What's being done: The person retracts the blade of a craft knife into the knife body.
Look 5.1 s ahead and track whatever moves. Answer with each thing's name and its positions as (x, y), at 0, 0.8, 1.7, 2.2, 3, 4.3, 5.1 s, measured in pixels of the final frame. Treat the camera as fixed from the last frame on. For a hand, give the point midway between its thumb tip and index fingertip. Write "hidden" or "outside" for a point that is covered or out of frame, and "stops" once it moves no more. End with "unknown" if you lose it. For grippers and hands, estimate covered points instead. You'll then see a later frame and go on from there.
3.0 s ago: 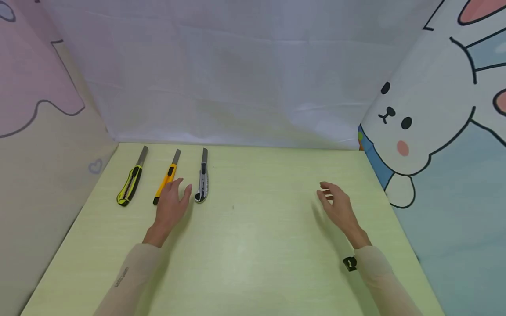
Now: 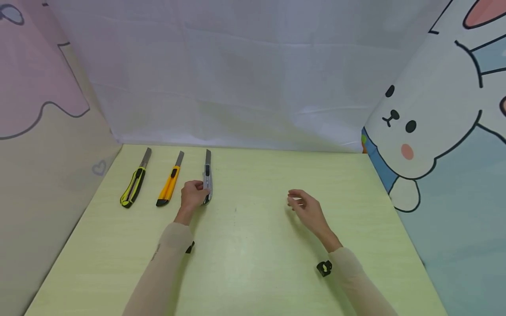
silver and black craft knife: (207, 181) (210, 181) (218, 183) (231, 182) (251, 186) (263, 194) (263, 194)
left hand: (204, 186) (206, 188) (216, 190) (229, 191) (247, 197) (261, 204) (260, 204)
right hand: (286, 196) (284, 195) (278, 193) (273, 191) (269, 189) (263, 191) (263, 191)

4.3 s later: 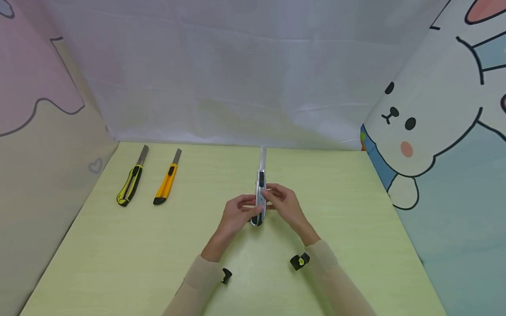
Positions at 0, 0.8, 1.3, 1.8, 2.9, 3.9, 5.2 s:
silver and black craft knife: (261, 192) (261, 193) (263, 195) (266, 197) stops

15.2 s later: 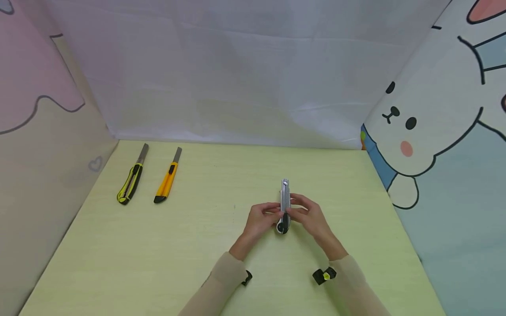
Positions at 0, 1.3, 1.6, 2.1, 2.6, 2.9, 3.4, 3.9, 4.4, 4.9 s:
silver and black craft knife: (285, 202) (290, 209) stops
left hand: (281, 210) (287, 216) (286, 215) (287, 215) (283, 214) (280, 210) (271, 207) (261, 202) (247, 196) (229, 193)
right hand: (286, 202) (292, 210) stops

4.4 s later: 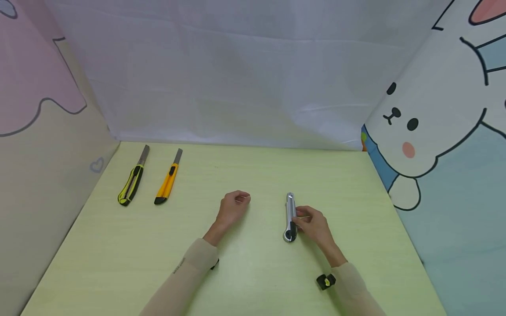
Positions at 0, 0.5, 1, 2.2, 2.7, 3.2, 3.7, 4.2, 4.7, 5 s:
left hand: (248, 197) (230, 194) (212, 187) (176, 174) (165, 173) (165, 174) (166, 176) stops

